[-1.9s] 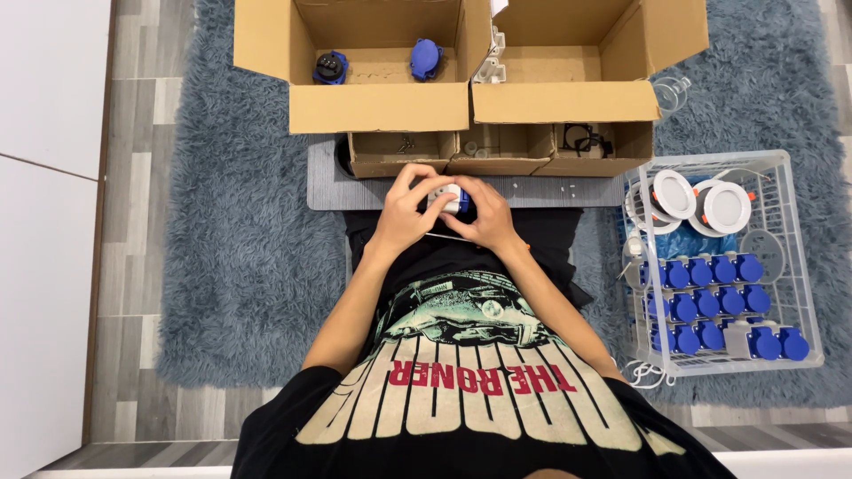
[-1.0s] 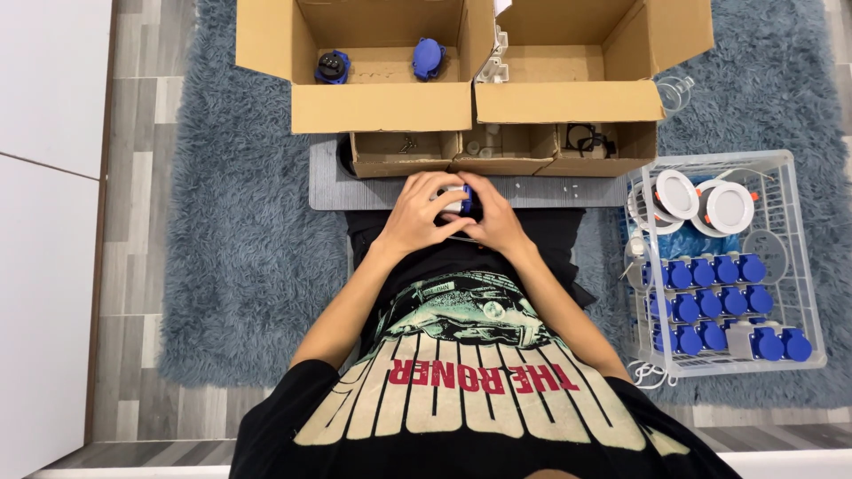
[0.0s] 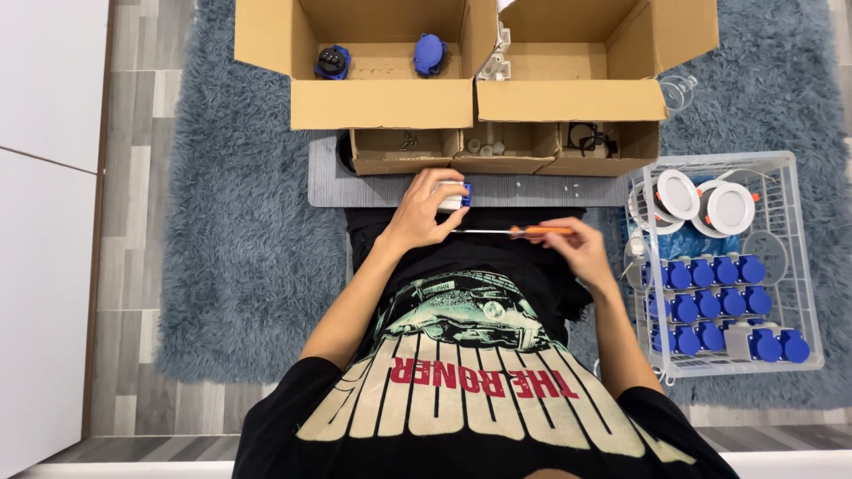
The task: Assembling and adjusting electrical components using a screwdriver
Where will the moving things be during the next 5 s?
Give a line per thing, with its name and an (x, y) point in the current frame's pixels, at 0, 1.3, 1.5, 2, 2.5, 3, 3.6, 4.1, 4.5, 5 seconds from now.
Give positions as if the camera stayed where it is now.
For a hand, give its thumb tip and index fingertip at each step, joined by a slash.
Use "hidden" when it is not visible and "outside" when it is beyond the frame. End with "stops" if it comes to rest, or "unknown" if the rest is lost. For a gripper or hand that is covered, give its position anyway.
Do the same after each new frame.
orange-handled screwdriver: (516, 232) (535, 220) (534, 219) (535, 219) (535, 220) (537, 221) (543, 221) (549, 219) (552, 211) (552, 208)
left hand: (466, 208)/(467, 192) (464, 210)/(468, 189) (460, 212)/(468, 181) (459, 214)/(467, 182) (459, 213)/(467, 184) (463, 212)/(468, 181) (474, 214)/(478, 190) (431, 159)/(427, 163) (463, 206)/(458, 184) (461, 214)/(469, 183)
right hand: (546, 233)/(542, 221) (575, 221)/(567, 216) (565, 229)/(568, 216) (569, 220)/(570, 208) (569, 218)/(568, 206) (572, 220)/(568, 218) (579, 219)/(574, 215) (590, 219)/(582, 213) (591, 222)/(588, 206) (603, 213)/(594, 204)

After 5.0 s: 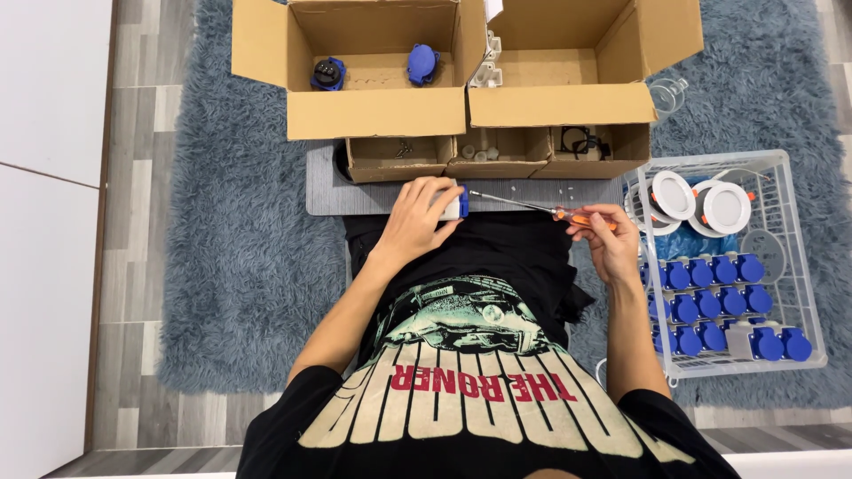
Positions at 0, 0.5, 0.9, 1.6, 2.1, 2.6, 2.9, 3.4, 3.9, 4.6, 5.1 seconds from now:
orange-handled screwdriver: (546, 210) (539, 219) (536, 219) (532, 224) stops
left hand: (456, 219)/(462, 188) (462, 223)/(461, 207) stops
right hand: (596, 213)/(588, 205) (587, 216)/(580, 209) (581, 218)/(575, 211) (566, 226)/(561, 215) (573, 220)/(561, 208) (560, 230)/(565, 211) (567, 218)/(558, 215) (564, 221)/(558, 218) (571, 218)/(560, 221) (567, 226)/(567, 217) (566, 225)/(566, 215)

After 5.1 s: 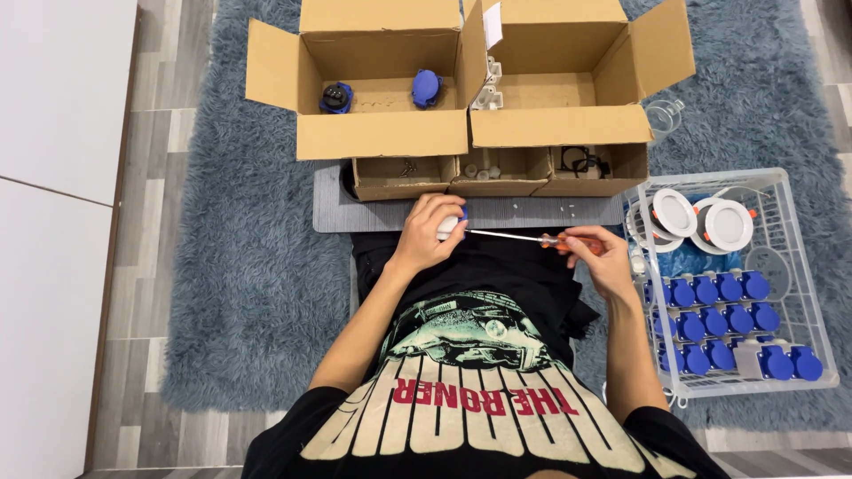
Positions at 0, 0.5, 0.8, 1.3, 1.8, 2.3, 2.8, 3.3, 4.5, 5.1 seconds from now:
orange-handled screwdriver: (535, 239) (535, 239) (534, 239) (534, 240) (534, 241) (534, 241) (542, 239) (545, 235) (543, 224) (539, 237)
left hand: (465, 221)/(462, 216) (465, 221)/(462, 216) (466, 222)/(462, 217) (465, 222)/(461, 217) (462, 231)/(462, 217) (459, 234)/(461, 216) (464, 229)/(463, 214) (450, 209)/(453, 205) (464, 231)/(464, 199) (466, 233)/(462, 227)
right hand: (568, 237)/(567, 227) (567, 237)/(569, 229) (568, 234)/(561, 228) (571, 234)/(562, 233) (570, 232)/(560, 231) (571, 233)/(563, 233) (578, 240)/(574, 234) (585, 238)/(580, 232) (592, 228)/(584, 219) (586, 235)/(578, 229)

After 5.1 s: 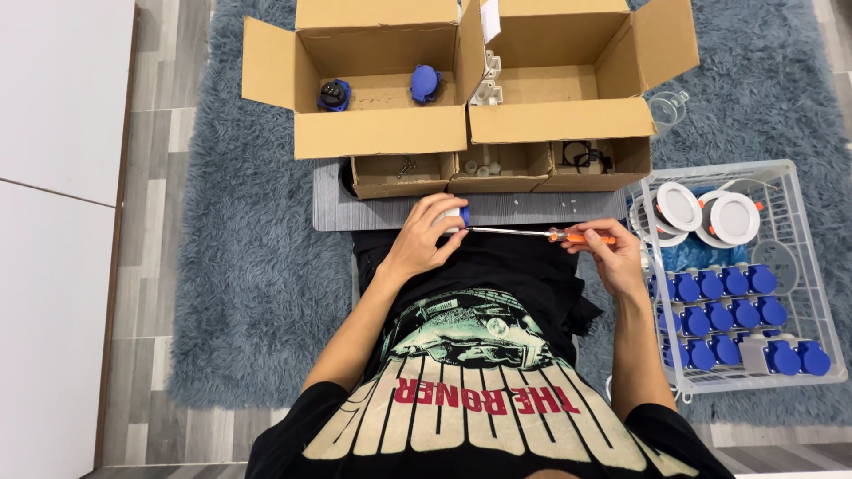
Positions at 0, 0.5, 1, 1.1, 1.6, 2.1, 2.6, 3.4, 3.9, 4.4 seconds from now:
right hand: (590, 231)/(582, 225) (583, 229)/(569, 231) (568, 245)/(565, 234) (577, 230)/(562, 230) (575, 231)/(564, 229) (573, 229)/(562, 228) (573, 229)/(562, 232) (565, 241)/(569, 224) (568, 240)/(573, 225) (573, 235)/(573, 227)

